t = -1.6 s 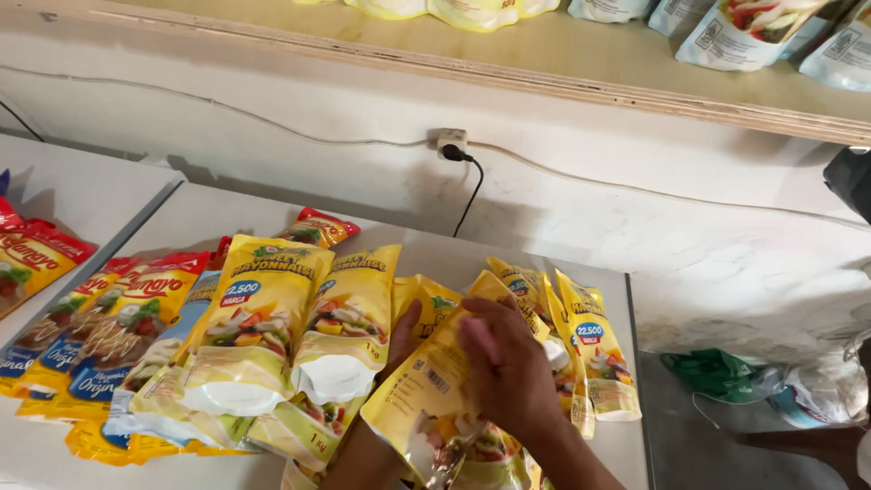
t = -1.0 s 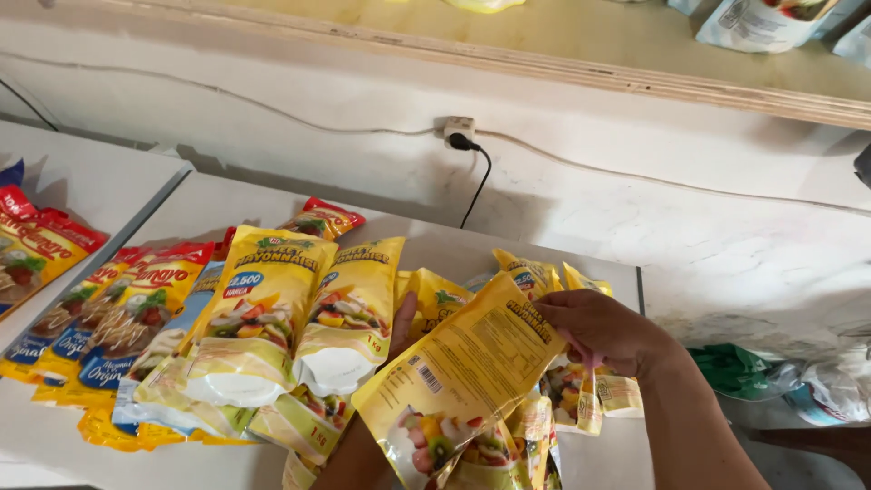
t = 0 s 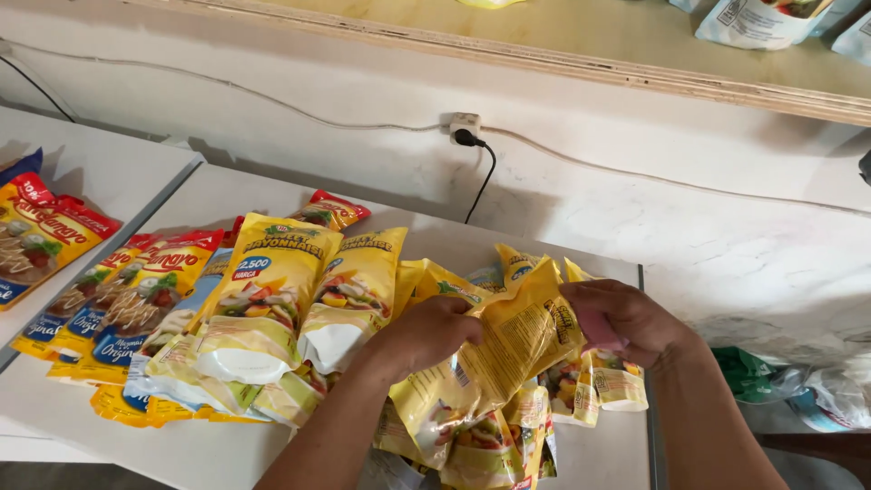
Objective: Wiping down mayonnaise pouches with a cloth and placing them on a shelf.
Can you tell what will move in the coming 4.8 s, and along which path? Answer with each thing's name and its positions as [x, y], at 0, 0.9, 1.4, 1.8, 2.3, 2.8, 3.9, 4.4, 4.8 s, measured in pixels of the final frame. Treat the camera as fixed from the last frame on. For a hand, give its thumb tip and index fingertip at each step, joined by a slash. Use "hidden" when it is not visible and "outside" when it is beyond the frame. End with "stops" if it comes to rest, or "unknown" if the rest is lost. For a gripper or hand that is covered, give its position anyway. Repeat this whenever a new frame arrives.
yellow sweet mayonnaise pouch: [490, 357] [478, 348] [474, 353] [483, 341] [508, 346] [532, 349] [485, 352] [492, 317] [476, 330]
pink cloth: [599, 331] [572, 305] hidden hidden hidden [452, 320] hidden [460, 350] [562, 286]
left hand: [476, 335]/[480, 333] [410, 367]/[413, 386] [404, 361]/[400, 393] [417, 336]/[424, 355] [441, 309]/[441, 322] [427, 319]/[436, 337] [432, 316]/[442, 355] [413, 329]/[430, 340] [409, 338]/[421, 346]
right hand: [563, 286]/[553, 299] [540, 293]/[549, 304] [532, 283]/[538, 300] [551, 287]/[561, 303] [595, 324]/[591, 346] [446, 326]/[449, 303] [498, 314]/[498, 309] [444, 364]/[457, 333] [547, 286]/[560, 265]

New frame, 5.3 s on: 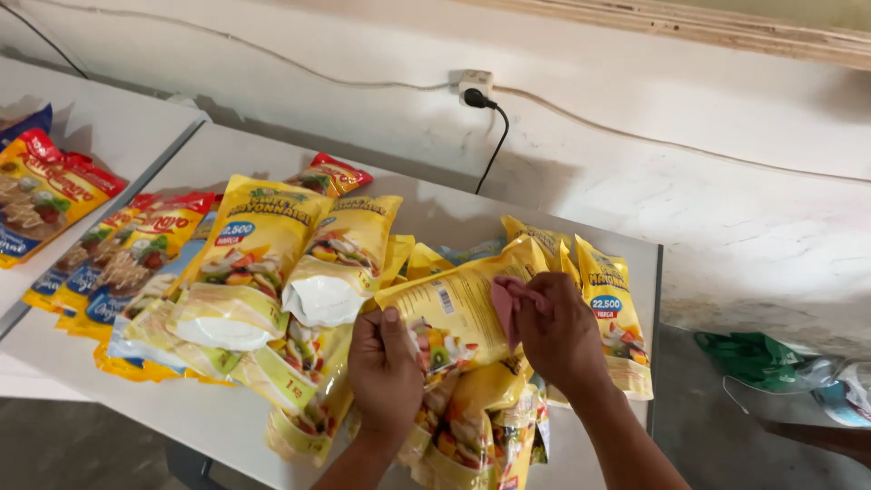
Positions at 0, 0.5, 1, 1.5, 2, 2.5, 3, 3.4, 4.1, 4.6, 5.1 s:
yellow sweet mayonnaise pouch: [460, 316] [468, 318] [468, 327] [446, 339] [454, 335] [464, 321] [454, 332] [461, 322] [461, 327] [453, 333] [470, 316]
pink cloth: [510, 306] [537, 318] [541, 299] [475, 292] [450, 282] [388, 306] [404, 286] [524, 265] [531, 238] [499, 315] [363, 364]
left hand: [391, 313]/[403, 325] [411, 332]/[400, 363] [402, 342]/[420, 362] [391, 352]/[416, 375] [391, 350]/[411, 379] [389, 352]/[399, 361] [375, 355]/[389, 362] [371, 355]/[389, 366] [370, 360]/[389, 376] [369, 357]/[399, 381] [367, 365]/[398, 390]
right hand: [516, 308]/[525, 295] [541, 327]/[530, 310] [530, 298]/[531, 290] [490, 289]/[475, 272] [494, 280]/[470, 268] [442, 322]/[405, 310] [461, 311]/[422, 303] [518, 239]/[510, 251] [515, 233]/[519, 217] [520, 336]/[513, 336] [414, 380]/[388, 354]

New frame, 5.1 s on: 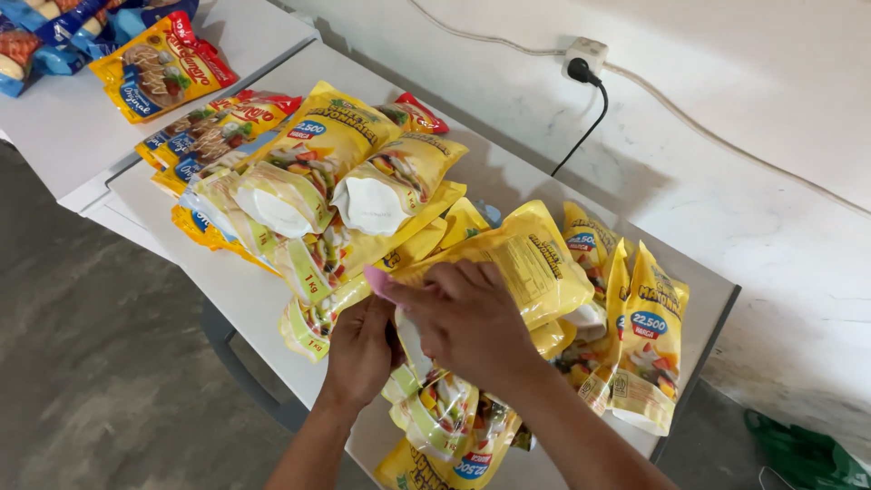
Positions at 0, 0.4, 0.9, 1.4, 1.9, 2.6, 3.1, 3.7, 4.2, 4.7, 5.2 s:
yellow sweet mayonnaise pouch: [497, 279] [491, 290] [452, 307] [472, 294] [479, 299] [482, 300] [481, 324] [464, 316] [456, 326] [446, 325] [460, 318]
pink cloth: [378, 280] [406, 286] [480, 270] [572, 265] [584, 268] [594, 290] [473, 276] [508, 238] [424, 265] [422, 267] [502, 296]
left hand: [385, 290]/[406, 323] [406, 314]/[410, 328] [375, 291]/[407, 312] [380, 294]/[405, 322] [380, 296]/[401, 326] [429, 377]/[410, 325] [380, 320]/[403, 331] [373, 311]/[398, 326] [372, 319]/[396, 317] [365, 308]/[384, 330] [360, 313]/[380, 333]
right hand: [421, 314]/[403, 279] [430, 282]/[415, 265] [497, 262]/[498, 250] [578, 272]/[573, 249] [594, 252]/[605, 262] [573, 241]/[575, 269] [461, 298]/[463, 286] [494, 245]/[506, 222] [426, 278]/[413, 268] [425, 291]/[418, 272] [492, 313]/[494, 302]

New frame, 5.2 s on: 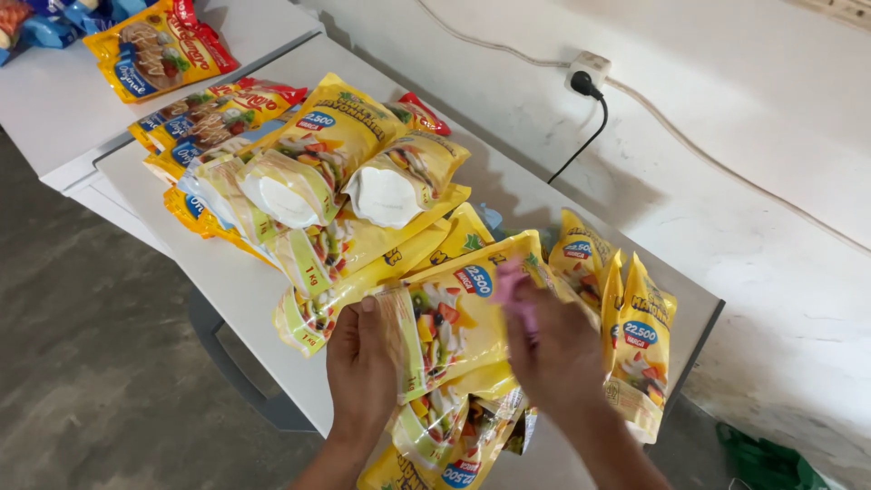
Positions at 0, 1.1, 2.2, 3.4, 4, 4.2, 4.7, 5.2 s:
yellow sweet mayonnaise pouch: [470, 313] [464, 317] [468, 321] [463, 309] [464, 303] [458, 305] [446, 303] [445, 301]
pink cloth: [514, 293] [502, 257] [542, 265] hidden hidden [440, 139] [467, 186] [469, 186]
yellow sweet mayonnaise pouch: [320, 150] [320, 150] [320, 150] [320, 150] [320, 150] [364, 120] [384, 123] [404, 128]
yellow sweet mayonnaise pouch: [406, 178] [406, 178] [406, 178] [458, 154] stops
left hand: [372, 302]/[389, 323] [366, 301]/[394, 315] [365, 304]/[393, 319] [378, 315]/[402, 314] [381, 317]/[400, 312] [384, 315]/[404, 313] stops
right hand: [503, 308]/[506, 297] [510, 238]/[507, 232] [540, 257]/[551, 254] [451, 180]/[459, 197] [442, 138]/[449, 142] [406, 131]/[426, 133] [415, 121]/[437, 146] [436, 131]/[443, 153]

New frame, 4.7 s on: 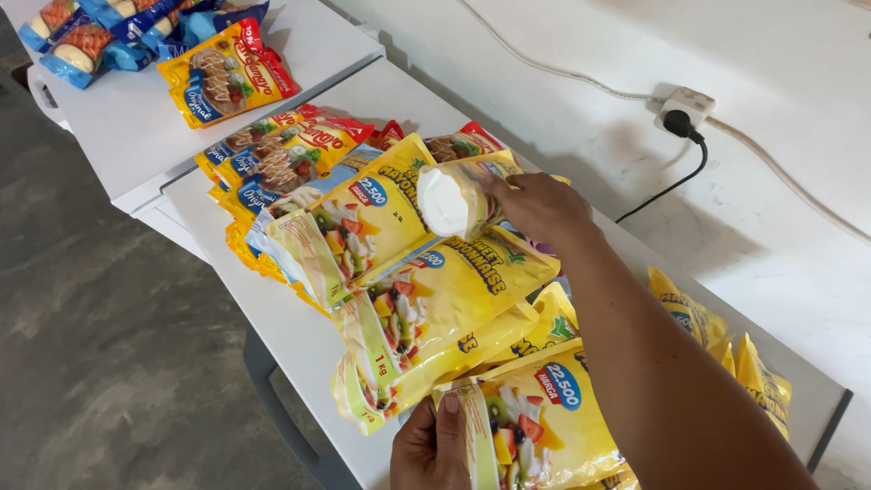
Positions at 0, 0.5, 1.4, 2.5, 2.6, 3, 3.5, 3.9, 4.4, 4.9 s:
yellow sweet mayonnaise pouch: [538, 422] [535, 416] [544, 414] [584, 448] stops
pink cloth: [544, 246] [542, 240] [536, 235] [453, 268] [446, 269] [455, 273] [480, 269] [485, 270] [485, 271] [466, 289]
yellow sweet mayonnaise pouch: [470, 195] [485, 191] [506, 172] [435, 267] [425, 270] [426, 272] [448, 249] [457, 244] [454, 245] [470, 249]
yellow sweet mayonnaise pouch: [442, 361] [442, 361] [442, 361] [442, 361] [415, 393] [415, 398] [389, 410] [291, 485] [338, 177] [379, 219]
left hand: [450, 398]/[470, 387] [452, 396]/[471, 389] [413, 374]/[452, 369] [398, 432]/[325, 374] [395, 401]/[332, 360] [396, 425]/[329, 359] [366, 423]/[334, 383] outside/[193, 462] [287, 222]/[269, 215] [401, 281]/[351, 236]
right hand: [491, 174]/[509, 195] [509, 179]/[512, 198] [520, 176]/[532, 195] [385, 315]/[414, 280] [373, 338]/[409, 281] [380, 340]/[416, 275] [425, 299]/[452, 245] [422, 302]/[449, 246] [422, 306]/[448, 255] [414, 328]/[448, 258]

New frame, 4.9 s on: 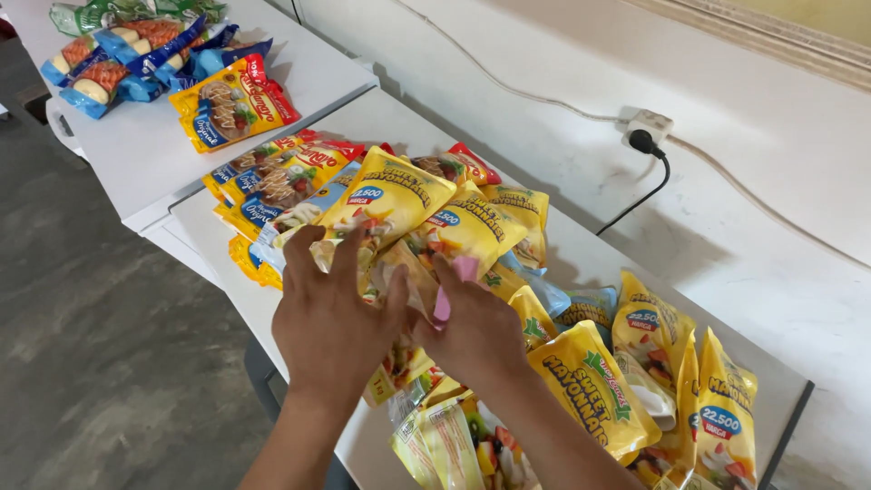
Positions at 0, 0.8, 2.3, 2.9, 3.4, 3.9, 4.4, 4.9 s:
yellow sweet mayonnaise pouch: [558, 408] [563, 432] hidden hidden hidden hidden hidden hidden
pink cloth: [455, 283] [635, 405] hidden hidden hidden hidden hidden hidden
yellow sweet mayonnaise pouch: [456, 245] [473, 271] [473, 271] hidden hidden hidden hidden hidden
yellow sweet mayonnaise pouch: [377, 211] [410, 258] [410, 258] hidden hidden hidden hidden hidden
left hand: [396, 271]/[353, 234] [546, 414]/[518, 368] outside unknown
right hand: [409, 319]/[439, 257] [635, 343]/[651, 382] unknown

